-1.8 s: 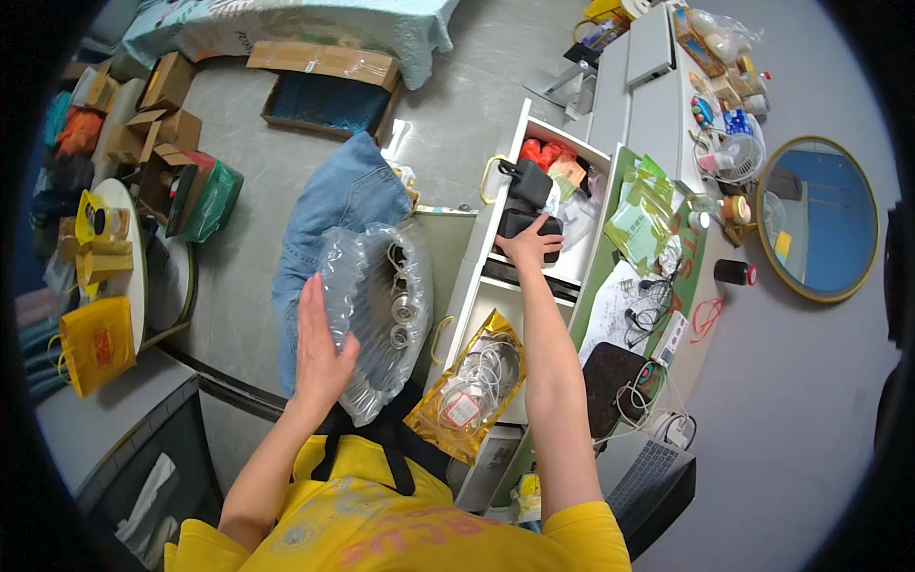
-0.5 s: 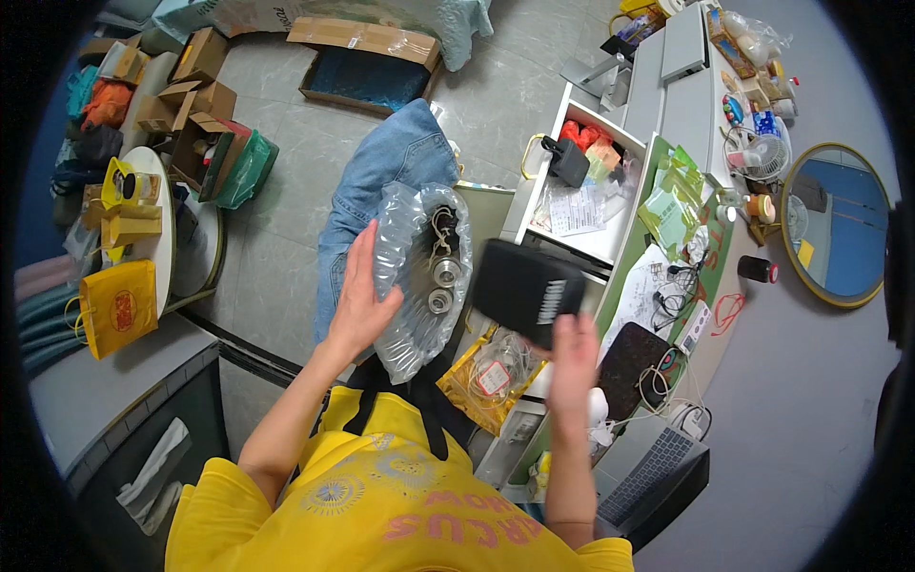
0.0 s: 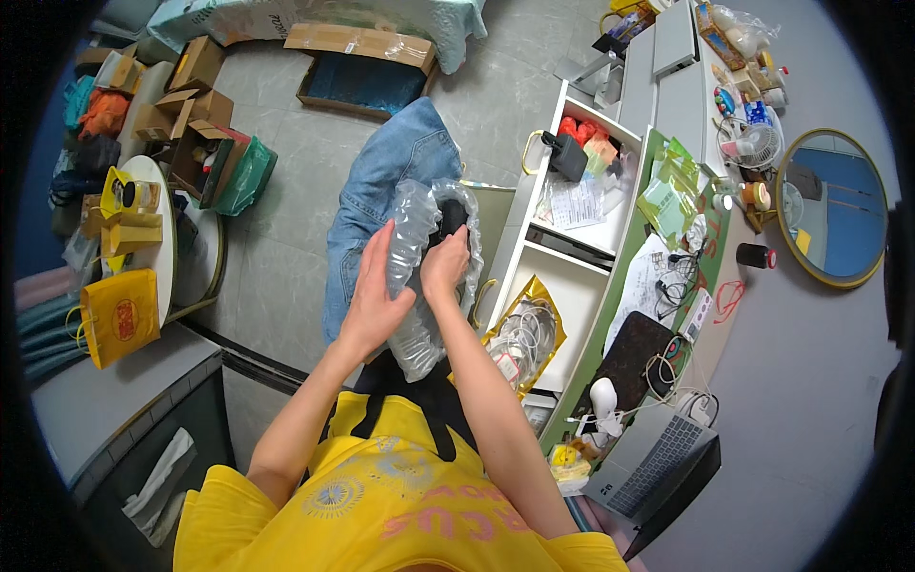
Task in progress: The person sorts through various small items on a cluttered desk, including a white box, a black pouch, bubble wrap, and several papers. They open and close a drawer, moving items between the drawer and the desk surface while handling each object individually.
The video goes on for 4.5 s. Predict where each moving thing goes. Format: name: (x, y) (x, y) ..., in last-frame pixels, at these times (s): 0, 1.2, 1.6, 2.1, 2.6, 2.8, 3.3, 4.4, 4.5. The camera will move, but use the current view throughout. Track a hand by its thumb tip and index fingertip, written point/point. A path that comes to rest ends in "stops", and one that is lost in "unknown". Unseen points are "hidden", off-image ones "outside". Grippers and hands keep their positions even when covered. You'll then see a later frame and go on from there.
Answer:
black zip case: (450, 220) (425, 223) (442, 220) (448, 217) (440, 215) (440, 210) (440, 214) hidden hidden
small black pouch with clip: (566, 157) (566, 157) (556, 150) (484, 266) (453, 239) (444, 229) (449, 238) hidden hidden
left hand: (404, 289)/(390, 223) (438, 233)/(419, 231) (451, 232)/(430, 238) (452, 229)/(436, 237) (447, 230)/(436, 233) (447, 226)/(442, 225) (442, 226)/(427, 217) (535, 268)/(544, 255) (536, 254)/(545, 240)
right hand: (448, 234)/(454, 228) (522, 195)/(527, 174) (555, 167)/(563, 133) (486, 293)/(502, 224) (465, 253)/(453, 210) (454, 223)/(452, 196) (469, 275)/(492, 251) (568, 155)/(567, 141) (572, 156)/(571, 144)

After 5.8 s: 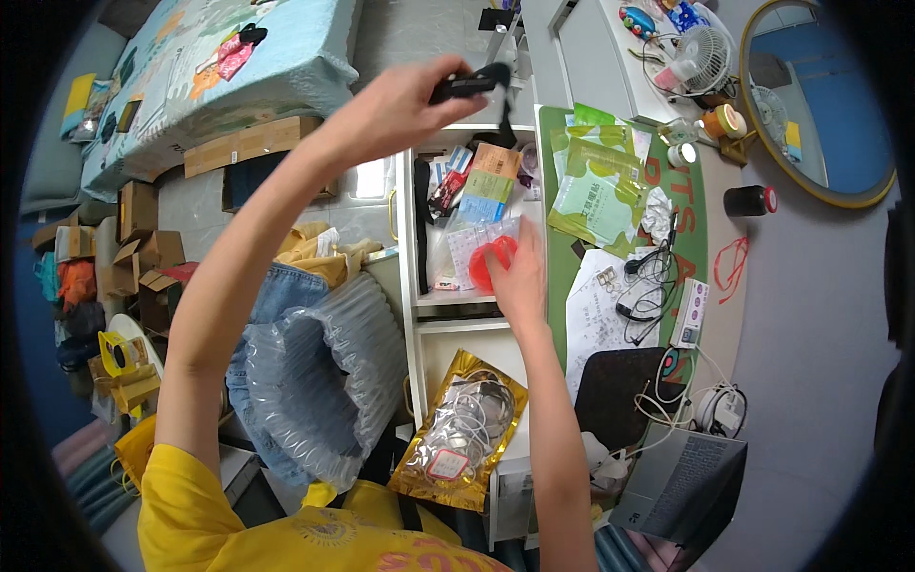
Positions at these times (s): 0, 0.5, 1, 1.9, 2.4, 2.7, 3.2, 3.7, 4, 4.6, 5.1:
long black strap: (479, 89) (435, 124) (355, 88) (300, 389) (287, 413) (319, 401) (328, 380) (343, 411) (343, 411) (343, 411) hidden
red plastic bag: (492, 262) (467, 274) (467, 274) (467, 274) (467, 274) (469, 265) (517, 256) (499, 264) (517, 288) (561, 351) (605, 476)
white Toshiba leaflet: (472, 250) (472, 250) (472, 250) (472, 250) (472, 250) (472, 250) (472, 250) (466, 271) (497, 297) (476, 296) (520, 355)
clear plastic bag with barcode label: hidden hidden hidden hidden hidden hidden hidden hidden hidden (550, 341) (609, 400)
right hand: (491, 253)/(526, 218) (448, 200)/(429, 172) (549, 127)/(546, 220) (350, 427)/(330, 409) (402, 401)/(397, 391) (451, 277)/(479, 251) (508, 245)/(509, 214) (507, 256)/(502, 254) (533, 295)/(528, 285) (587, 329)/(598, 311) (642, 442)/(640, 425)

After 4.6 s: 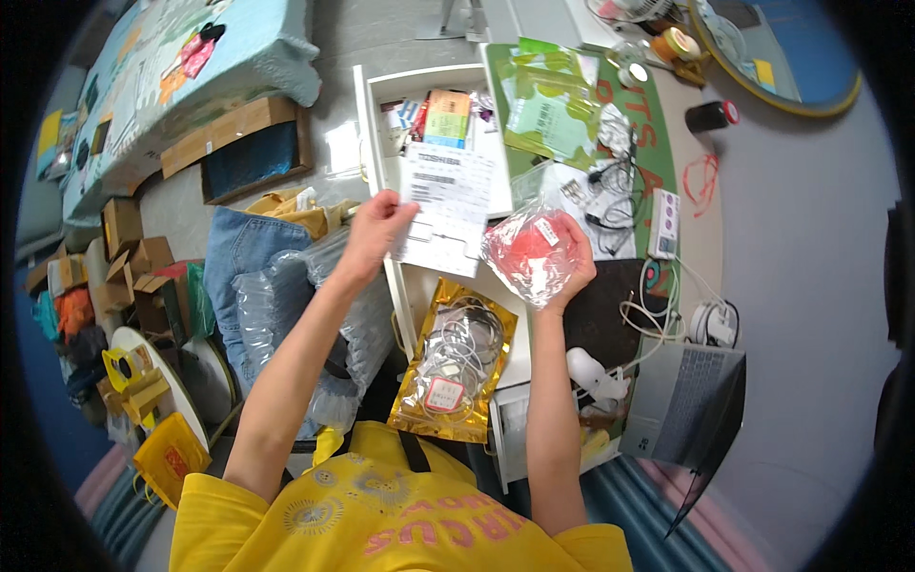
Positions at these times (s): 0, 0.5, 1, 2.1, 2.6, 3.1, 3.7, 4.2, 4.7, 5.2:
red plastic bag: (529, 250) (602, 385) (557, 436) (518, 422) (502, 446) (488, 452) (483, 435) (459, 488) (482, 455) (507, 452)
white Toshiba leaflet: (442, 209) (485, 251) (564, 358) (539, 382) (543, 393) (543, 390) (538, 387) (491, 450) (529, 441) (529, 441)
clear plastic bag with barcode label: (522, 250) (589, 303) (553, 362) (533, 335) (494, 355) (512, 386) (489, 359) (454, 431) (484, 420) (477, 349)
plain clear zip bag: hidden (653, 334) (590, 395) hidden (554, 404) (547, 376) (538, 338) hidden hidden hidden
left hand: (418, 208)/(415, 211) (456, 248)/(447, 255) (538, 360)/(543, 357) (528, 326)/(528, 322) (512, 343)/(512, 350) (516, 373)/(517, 367) (504, 344)/(505, 345) (476, 417)/(464, 418) (504, 402)/(500, 404) (466, 321)/(478, 329)
right hand: (556, 235)/(563, 217) (631, 345)/(627, 328) (575, 406)/(583, 391) (550, 398)/(545, 396) (530, 423)/(538, 410) (516, 423)/(529, 408) (516, 401)/(515, 399) (489, 456)/(479, 449) (510, 447)/(500, 438) (538, 460)/(544, 438)

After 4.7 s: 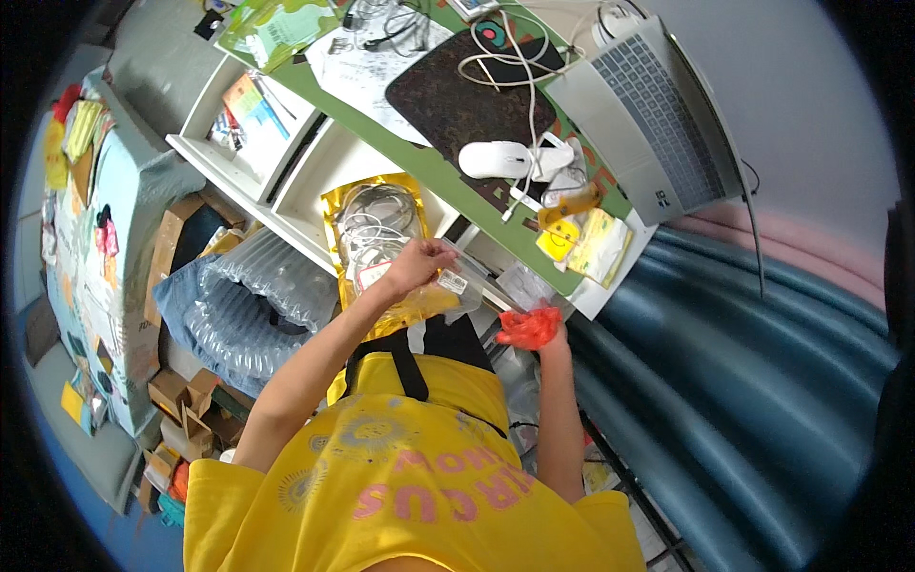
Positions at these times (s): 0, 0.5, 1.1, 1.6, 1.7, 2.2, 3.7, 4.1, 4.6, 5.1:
red plastic bag: (529, 327) (503, 303) (512, 135) (471, 120) stops
clear plastic bag with barcode label: (450, 285) (364, 221) (306, 207) (287, 203) (266, 209) (233, 243) (248, 237) (233, 206) (275, 170) hidden
plain clear zip bag: hidden hidden hidden hidden (283, 188) (272, 137) (408, 86) stops
colorful flat envelope: (254, 112) (254, 112) (254, 112) (254, 112) (254, 112) (254, 112) (272, 114) (285, 93) (265, 119) (272, 137)
folded white printed sheet: hidden hidden hidden hidden hidden hidden (266, 117) (286, 103) (269, 139) (213, 145)
left hand: (454, 254)/(457, 260) (329, 207)/(355, 205) (282, 217)/(298, 214) (258, 199)/(272, 197) (237, 210)/(249, 207) (221, 247)/(225, 239) (240, 245)/(243, 231) (229, 214)/(231, 198) (246, 140)/(261, 149) (214, 164)/(229, 162)
right hand: (550, 302)/(534, 300) (531, 290)/(528, 263) (513, 103)/(516, 108) (287, 182)/(297, 178) (271, 161)/(286, 165) (270, 129)/(278, 127) (289, 101)/(291, 98) (308, 105)/(307, 108) (291, 123)/(286, 124) (302, 121)/(299, 120)

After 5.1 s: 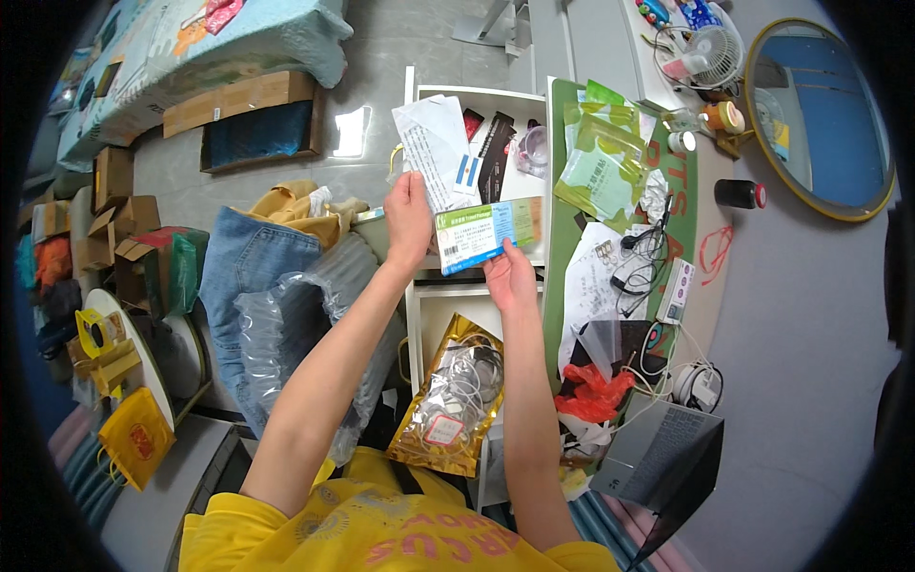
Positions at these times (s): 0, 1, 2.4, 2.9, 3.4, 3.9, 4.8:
clear plastic bag with barcode label: hidden hidden hidden hidden hidden (458, 356) (468, 421)
colorful flat envelope: (488, 233) (514, 227) stops
folded white printed sheet: (435, 153) (479, 184) (495, 303) (511, 326) (499, 342) (505, 375) (527, 500)
left hand: (416, 174)/(426, 185) (446, 173)/(457, 176) (450, 307)/(473, 299) (447, 318)/(464, 316) (468, 342)/(478, 338) (478, 387)/(486, 362) (459, 404)/(469, 392)
right hand: (508, 239)/(504, 229) (506, 215)/(499, 210) (529, 337)/(559, 300) (584, 348)/(578, 334) (489, 365)/(499, 359) (509, 380)/(532, 359) (529, 502)/(534, 499)

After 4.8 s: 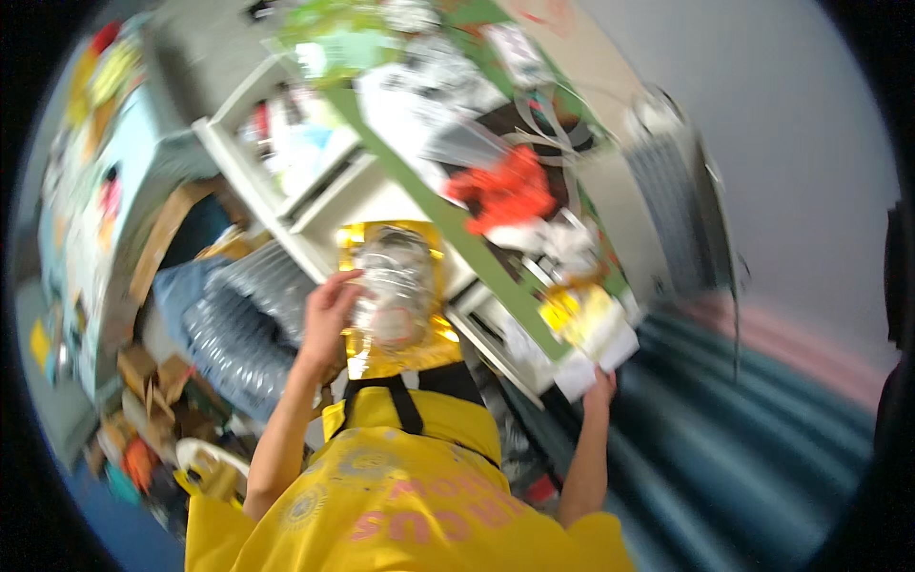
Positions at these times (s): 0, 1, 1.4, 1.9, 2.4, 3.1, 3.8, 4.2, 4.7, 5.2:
clear plastic bag with barcode label: (380, 300) (320, 303) (311, 292) (311, 284) (311, 273) (323, 280) (324, 290) (329, 288) (331, 293) (324, 294)
colorful flat envelope: (307, 154) (328, 156) (320, 160) stops
small clear plastic cup: (305, 81) (305, 81) (305, 81) (307, 89) (295, 141) (300, 145) (288, 145) (281, 145) (281, 145) hidden
red sachet: (263, 126) (263, 126) (263, 126) (263, 126) (263, 126) (263, 126) (272, 124) (321, 101) (331, 104) (331, 104)
left hand: (353, 289)/(360, 274) (310, 304)/(310, 274) (301, 285)/(303, 262) (300, 282)/(303, 260) (301, 278)/(302, 254) (313, 282)/(315, 259) (312, 292)/(314, 270) (317, 289)/(319, 267) (319, 295)/(320, 273) (311, 295)/(313, 274)
right hand: (596, 363)/(603, 358) (325, 132)/(349, 88) (310, 119)/(331, 80) (320, 102)/(324, 105) (310, 129)/(313, 122) (307, 120)/(321, 110) (278, 141)/(293, 141) (325, 118)/(337, 114) (263, 144)/(265, 117) (273, 127)/(277, 114)

